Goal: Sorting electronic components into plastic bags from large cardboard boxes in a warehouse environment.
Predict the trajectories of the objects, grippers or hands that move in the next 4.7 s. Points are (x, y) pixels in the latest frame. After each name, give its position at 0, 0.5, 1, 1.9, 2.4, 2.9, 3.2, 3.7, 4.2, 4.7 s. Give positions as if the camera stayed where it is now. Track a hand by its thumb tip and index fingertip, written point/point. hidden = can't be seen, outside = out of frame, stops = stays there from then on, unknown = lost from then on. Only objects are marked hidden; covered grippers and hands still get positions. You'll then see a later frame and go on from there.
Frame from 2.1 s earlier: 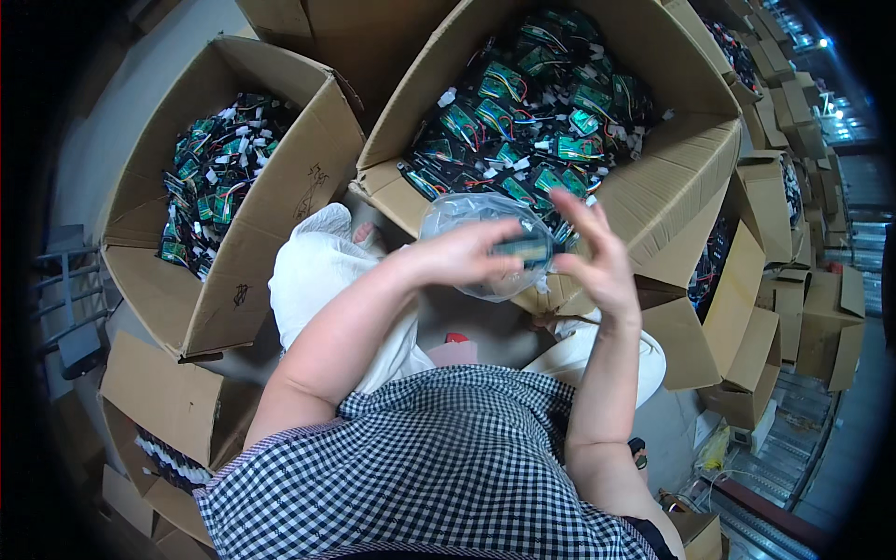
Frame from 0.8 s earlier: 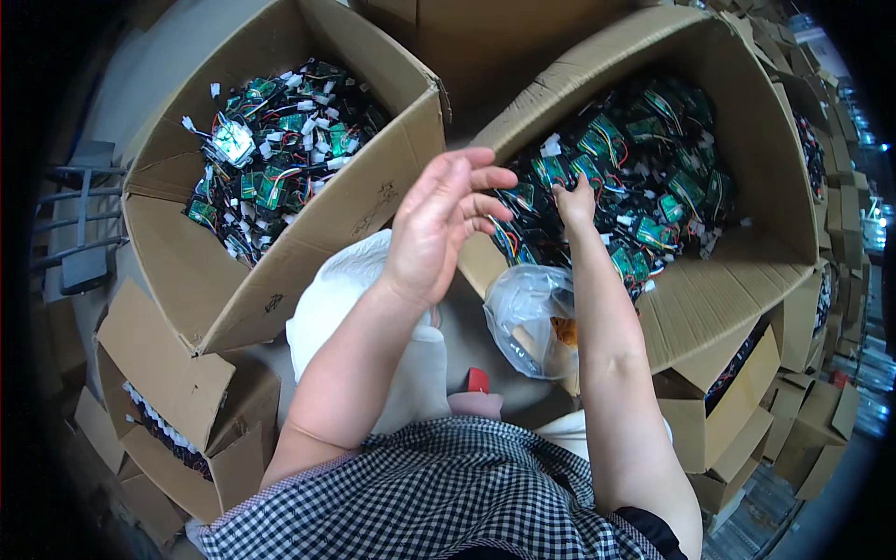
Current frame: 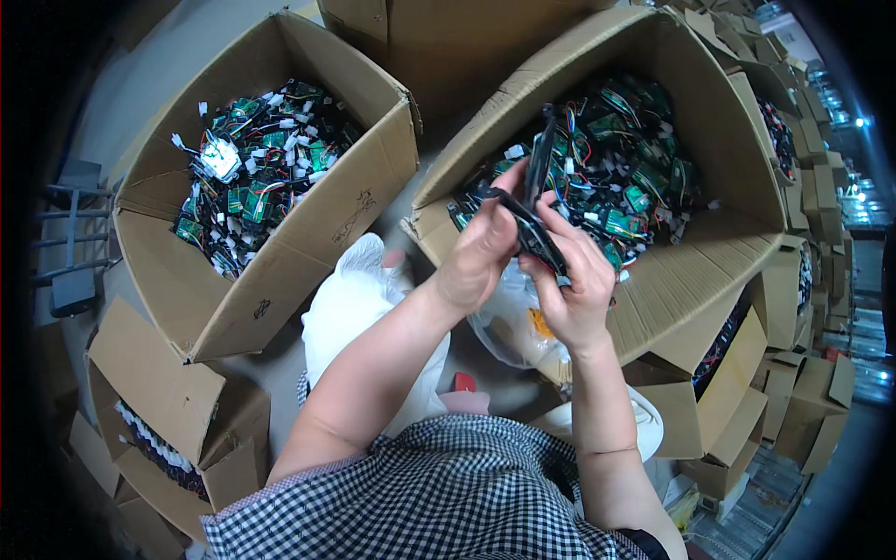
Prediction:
bundle of green circuit board modules: (532, 217) (615, 263) (529, 183) (592, 295) (586, 262) (594, 294) (547, 328) hidden hidden hidden
display module with green circuit board: hidden hidden hidden hidden hidden hidden hidden hidden (508, 165) (488, 189)
left hand: (500, 209)/(534, 168) (596, 318)/(586, 235) (509, 200)/(530, 193) (572, 302)/(579, 279) (560, 275)/(572, 252) (570, 315)/(576, 290) (534, 332)/(539, 307) (338, 157)/(403, 135) (435, 164)/(448, 169) (502, 194)/(504, 190)
right hand: (532, 255)/(547, 228) (616, 279)/(611, 256) (590, 300)/(589, 294) (598, 320)/(605, 301) (652, 351)/(649, 318) (645, 304)/(627, 275) (579, 342)/(583, 297) (563, 218)/(569, 208) (512, 163)/(507, 157) (549, 233)/(543, 216)

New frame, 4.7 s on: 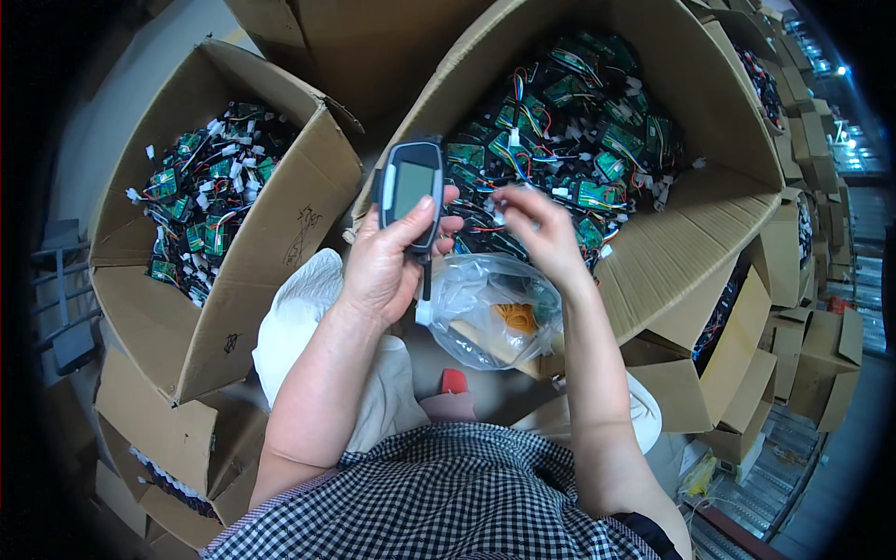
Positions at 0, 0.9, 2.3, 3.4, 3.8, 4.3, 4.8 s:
display module with green circuit board: (413, 193) (426, 179) (458, 288) (535, 341) (507, 335) (190, 205) hidden
display module with green circuit board: hidden (602, 222) (458, 288) (535, 341) (507, 335) (190, 205) hidden
left hand: (425, 198)/(434, 189) (424, 196)/(441, 180) (463, 314)/(453, 280) (530, 368)/(538, 328) (491, 372)/(501, 324) (165, 278)/(199, 224) (372, 198)/(389, 181)
right hand: (504, 224)/(496, 206) (618, 247)/(647, 191) (531, 300)/(536, 298) (596, 391)/(608, 312) (574, 383)/(586, 304) (601, 282)/(599, 271) (489, 226)/(489, 214)

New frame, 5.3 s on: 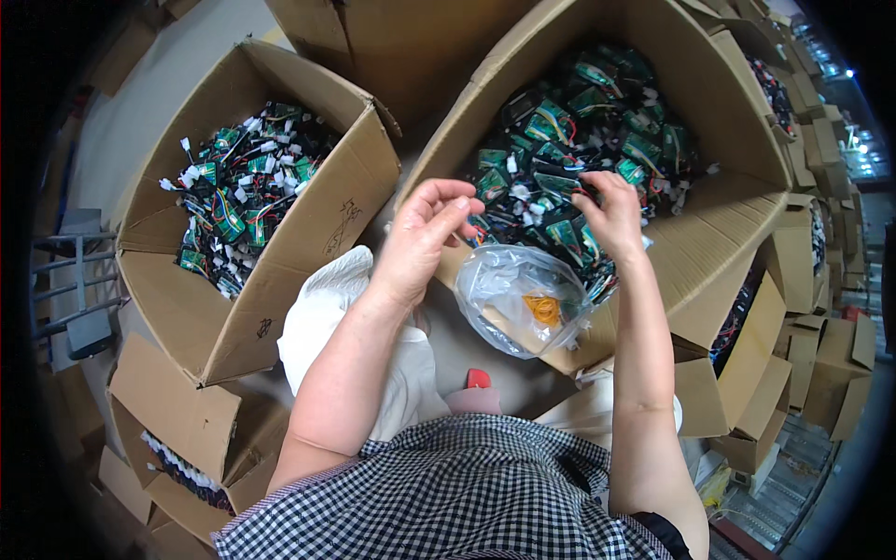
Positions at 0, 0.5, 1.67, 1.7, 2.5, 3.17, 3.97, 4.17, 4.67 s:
display module with green circuit board: hidden (525, 210) (575, 310) (573, 307) (541, 254) (560, 319) (573, 310) (567, 366) (556, 353)
display module with green circuit board: hidden (567, 331) (582, 306) (580, 303) (541, 254) (560, 319) (573, 310) (567, 366) (556, 353)
left hand: (466, 199)/(472, 193) (518, 202)/(531, 184) (575, 331)/(570, 291) (574, 331)/(569, 292) (537, 261)/(531, 237) (555, 327)/(562, 300) (562, 323)/(572, 291) (552, 374)/(571, 352) (556, 351)/(557, 322)
right hand: (578, 200)/(583, 182) (609, 348)/(616, 341) (611, 290)/(620, 275) (609, 290)/(618, 276) (551, 307)/(548, 301) (574, 322)/(580, 301) (644, 368)/(649, 309) (571, 324)/(574, 298) (579, 359)/(585, 323)

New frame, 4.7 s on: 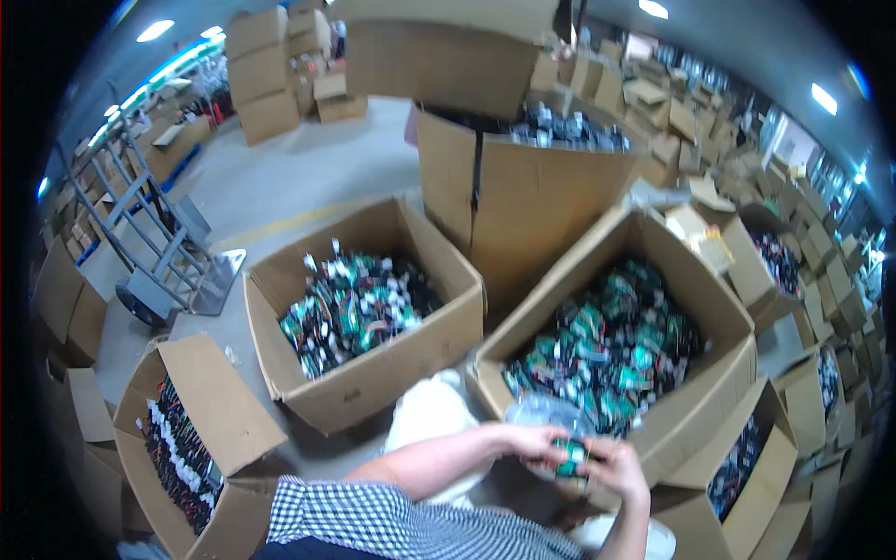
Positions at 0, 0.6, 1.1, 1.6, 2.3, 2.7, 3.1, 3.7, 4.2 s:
display module with green circuit board: hidden hidden hidden hidden hidden hidden hidden (616, 364) (622, 403)
left hand: (570, 452)/(573, 440) (465, 359)/(470, 355) (482, 436)/(495, 425) (486, 430)/(493, 424) (381, 529)/(382, 537) (548, 401)/(544, 410) (554, 389)/(553, 388) (568, 366)/(581, 378) (577, 369)/(568, 353)
right hand: (586, 463)/(593, 437) (614, 507)/(619, 499) (620, 522)/(620, 516) (722, 382)/(712, 377) outside (607, 384)/(610, 374) (586, 352)/(594, 336) (615, 377)/(628, 361) (626, 412)/(629, 405)

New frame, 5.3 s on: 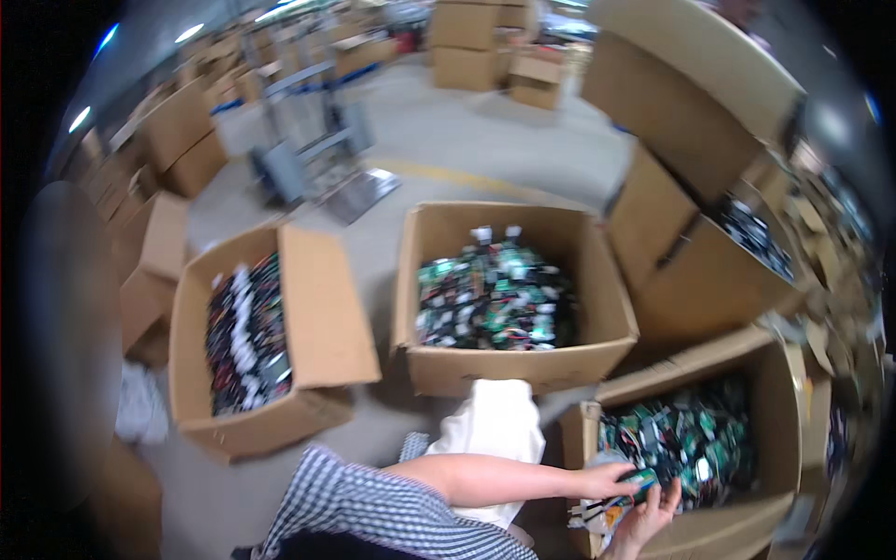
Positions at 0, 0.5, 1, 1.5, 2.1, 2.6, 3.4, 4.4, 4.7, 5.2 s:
display module with green circuit board: (638, 483) (630, 494) (632, 504) (650, 472) (626, 505) (640, 501) (634, 495) hidden hidden hidden
display module with green circuit board: (638, 483) (630, 494) (632, 504) (651, 477) (626, 505) (640, 501) (634, 495) hidden hidden hidden
display module with green circuit board: hidden hidden hidden hidden hidden hidden hidden hidden (682, 494) (649, 458)
left hand: (638, 487)/(641, 478) (631, 506)/(640, 491) (633, 509)/(641, 500) (646, 471)/(651, 469) (630, 513)/(632, 503) (647, 497)/(649, 501) (629, 499)/(629, 497) (657, 401)/(663, 405) (669, 432)/(669, 430) (665, 481)/(657, 456)
right hand: (657, 486)/(675, 474) (647, 505)/(663, 495) (640, 522)/(648, 515) (669, 538)/(676, 503) (642, 515)/(662, 508) (643, 524)/(651, 502) (644, 519)/(671, 496) (638, 489)/(650, 474) (674, 496)/(684, 491) (688, 477)/(685, 472)

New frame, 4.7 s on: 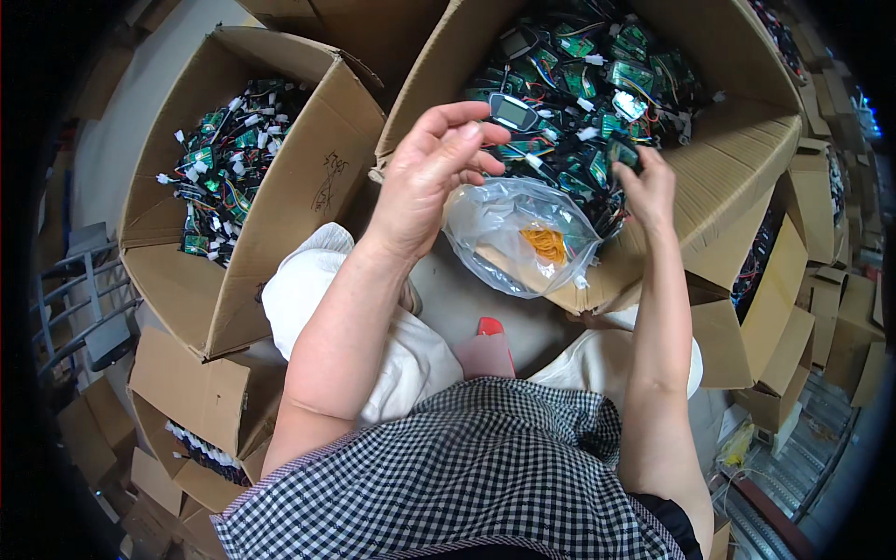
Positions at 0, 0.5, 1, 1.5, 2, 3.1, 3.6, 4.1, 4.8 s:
display module with green circuit board: (624, 158) (498, 175) (463, 120) (510, 190) (509, 198) (547, 195) (568, 308) (483, 225) hidden
display module with green circuit board: hidden hidden (632, 164) (524, 190) (509, 198) (537, 193) (568, 308) (483, 225) hidden
left hand: (472, 124)/(486, 112) (555, 198)/(517, 153) (490, 128)/(484, 111) (560, 240)/(552, 176) (504, 210)/(506, 201) (521, 208)/(534, 203) (546, 308)/(566, 274) (467, 247)/(464, 227) (389, 124)/(424, 120)
right hand: (615, 168)/(624, 152) (607, 143)/(597, 133) (639, 167)/(645, 173) (566, 183)/(565, 160) (572, 207)/(582, 172) (577, 306)/(566, 290) (582, 226)/(572, 202) (621, 210)/(621, 189) (583, 147)/(574, 132)

